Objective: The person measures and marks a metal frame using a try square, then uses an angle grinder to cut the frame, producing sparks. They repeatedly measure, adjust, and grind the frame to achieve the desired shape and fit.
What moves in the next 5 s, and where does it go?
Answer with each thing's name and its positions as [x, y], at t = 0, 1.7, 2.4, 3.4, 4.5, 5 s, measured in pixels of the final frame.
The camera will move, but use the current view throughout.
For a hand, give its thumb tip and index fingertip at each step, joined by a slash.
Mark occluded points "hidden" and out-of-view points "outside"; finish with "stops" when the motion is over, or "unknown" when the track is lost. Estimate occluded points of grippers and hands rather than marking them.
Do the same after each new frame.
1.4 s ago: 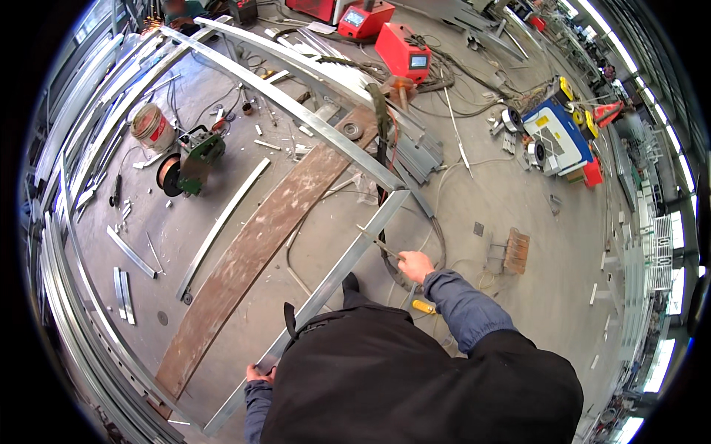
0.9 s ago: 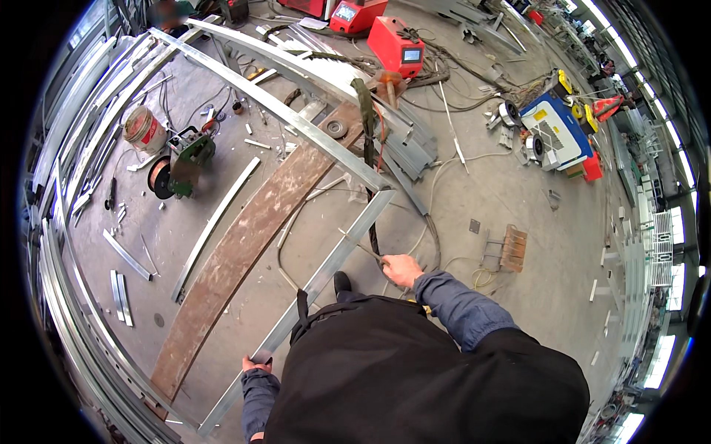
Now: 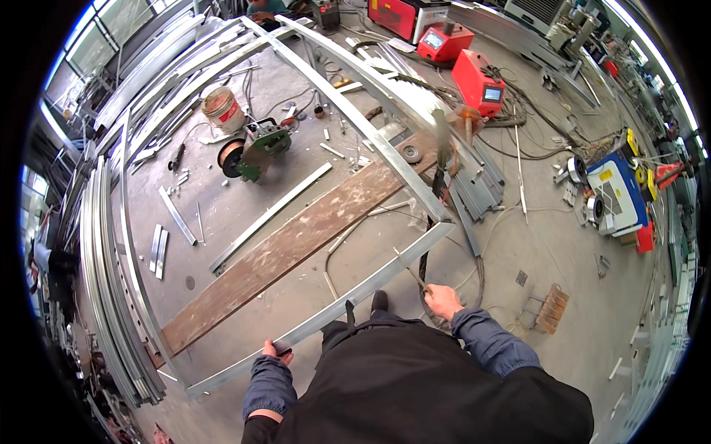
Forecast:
rectangular steel tube frame: [339, 307] [326, 316] [323, 317] [321, 319] [313, 326] [316, 326]

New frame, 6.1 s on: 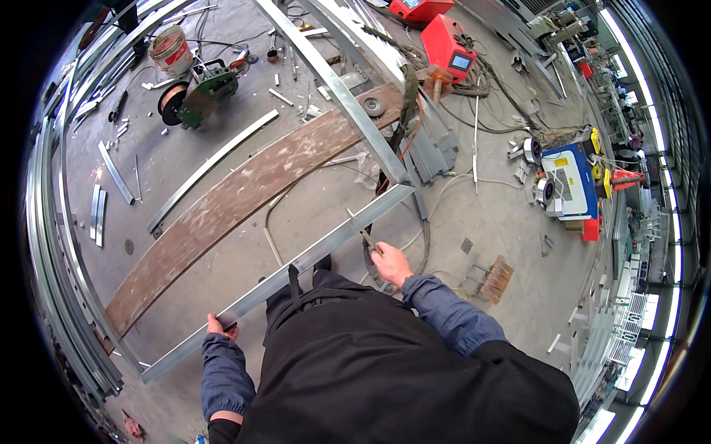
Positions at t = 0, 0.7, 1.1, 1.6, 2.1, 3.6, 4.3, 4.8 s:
brass-colored C-clamp: [364, 232] [363, 234] [374, 247] [369, 246] [361, 253] [361, 256] [362, 263] [364, 266]
rectangular steel tube frame: [287, 273] [287, 275] [289, 274] [286, 274] [313, 258] [320, 254] stops
left hand: [212, 310]/[223, 311] [211, 312]/[222, 313] [214, 312]/[224, 314] [209, 313]/[219, 316] [310, 276]/[294, 260] [315, 273]/[301, 261] stops
right hand: [376, 253]/[376, 248] [376, 254]/[374, 254] [387, 279]/[396, 253] [381, 272]/[384, 261] [381, 272]/[383, 264] [379, 273]/[383, 264] [376, 271]/[380, 267] [382, 276]/[382, 268]

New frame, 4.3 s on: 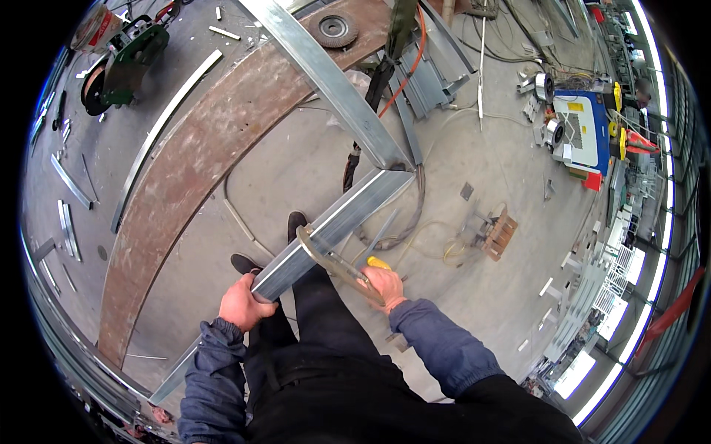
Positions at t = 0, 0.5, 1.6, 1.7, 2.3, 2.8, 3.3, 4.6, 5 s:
brass-colored C-clamp: [339, 270] [338, 276] [332, 282] [331, 279] [336, 275] [338, 274] [339, 274] [355, 291] [355, 291]
rectangular steel tube frame: [278, 277] [276, 279] [279, 277] [278, 279] [277, 278] [277, 276] [276, 276] [213, 301] [201, 286]
left hand: [275, 307]/[259, 285] [276, 308]/[261, 288] [274, 310]/[258, 289] [275, 310]/[259, 290] [273, 310]/[257, 290] [271, 308]/[259, 290] [271, 308]/[259, 289] [253, 264]/[251, 249] [257, 258]/[250, 252]
right hand: [358, 281]/[363, 273] [365, 293]/[366, 280] [363, 293]/[373, 291] [364, 293]/[374, 293] [359, 291]/[369, 287] [365, 296]/[373, 290] [364, 292]/[371, 285] [262, 427]/[264, 425] [230, 410]/[225, 406]

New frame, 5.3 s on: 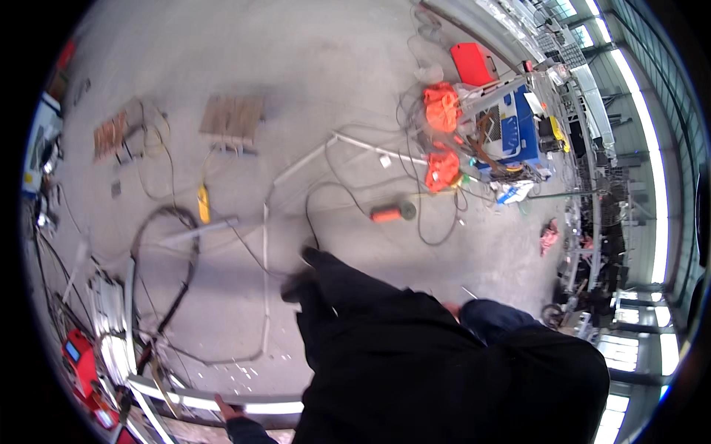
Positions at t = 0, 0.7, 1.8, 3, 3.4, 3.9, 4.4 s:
orange angle grinder: [392, 213] [392, 213] [379, 201] [196, 378] [180, 411] [191, 411] [188, 390]
rectangular steel tube frame: [244, 404] hidden hidden [256, 392] stops
left hand: [214, 389]/[224, 384] [402, 244]/[394, 235] [398, 221]/[389, 217] outside outside [197, 443]/[178, 438] [192, 433]/[173, 424]
right hand: [435, 321]/[437, 318] [400, 245]/[403, 248] [383, 212]/[382, 206] [196, 442]/[202, 436] outside/[170, 442] [156, 427]/[167, 426] [155, 405]/[164, 408]

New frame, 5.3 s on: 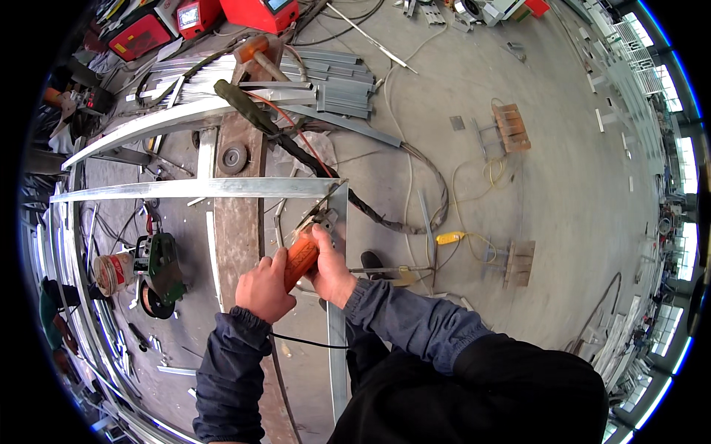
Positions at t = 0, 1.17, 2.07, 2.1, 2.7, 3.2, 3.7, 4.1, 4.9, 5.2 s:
orange angle grinder: [306, 249] [311, 251] [312, 244] [313, 243] [282, 300] [291, 343] [303, 344] [349, 343] [490, 394] [498, 368]
left hand: [284, 295]/[282, 252] [296, 300]/[287, 255] [294, 295]/[287, 250] [294, 295]/[287, 250] [290, 349]/[263, 308] [325, 381]/[284, 359] [341, 390]/[299, 367] [360, 403]/[372, 377] [465, 428]/[463, 406] [468, 404]/[462, 384]
right hand: [318, 227]/[301, 235] [317, 230]/[305, 234] [317, 225]/[303, 232] [317, 225]/[304, 231] [280, 282]/[277, 284] [282, 352]/[284, 337] [296, 344]/[293, 331] [339, 333]/[334, 315] [497, 383]/[482, 380] [478, 369]/[474, 365]

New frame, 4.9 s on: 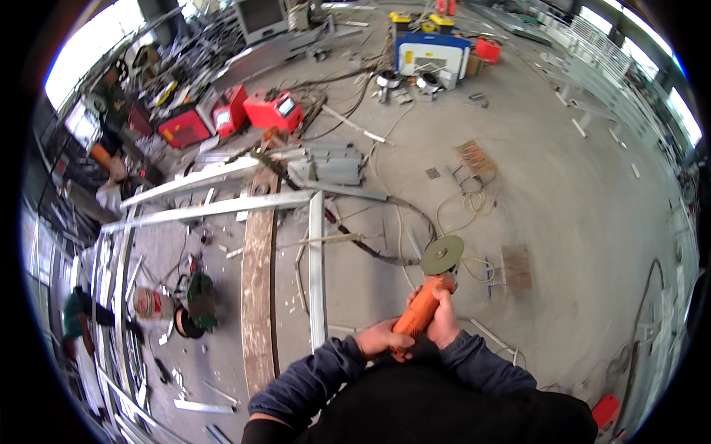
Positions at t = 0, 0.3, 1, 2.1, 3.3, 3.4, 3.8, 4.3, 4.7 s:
orange angle grinder: [427, 296] [465, 313] [512, 367] [517, 332] hidden hidden hidden hidden hidden
rectangular steel tube frame: [318, 316] [318, 316] hidden hidden [322, 344] [325, 342] [330, 322] [338, 315] [336, 315]
left hand: [412, 341]/[416, 330] [443, 357]/[432, 336] [493, 385]/[491, 376] [505, 391]/[504, 390] [335, 379]/[319, 375] [336, 375]/[320, 372] [315, 355]/[323, 362] [317, 325]/[330, 339] [316, 321]/[329, 335]
right hand: [436, 290]/[421, 291] [445, 319]/[443, 319] [506, 366]/[504, 370] [491, 353]/[495, 357] [403, 282]/[404, 274] [379, 264]/[379, 252] [351, 246]/[351, 229] [343, 246]/[346, 244] [344, 245]/[349, 245]

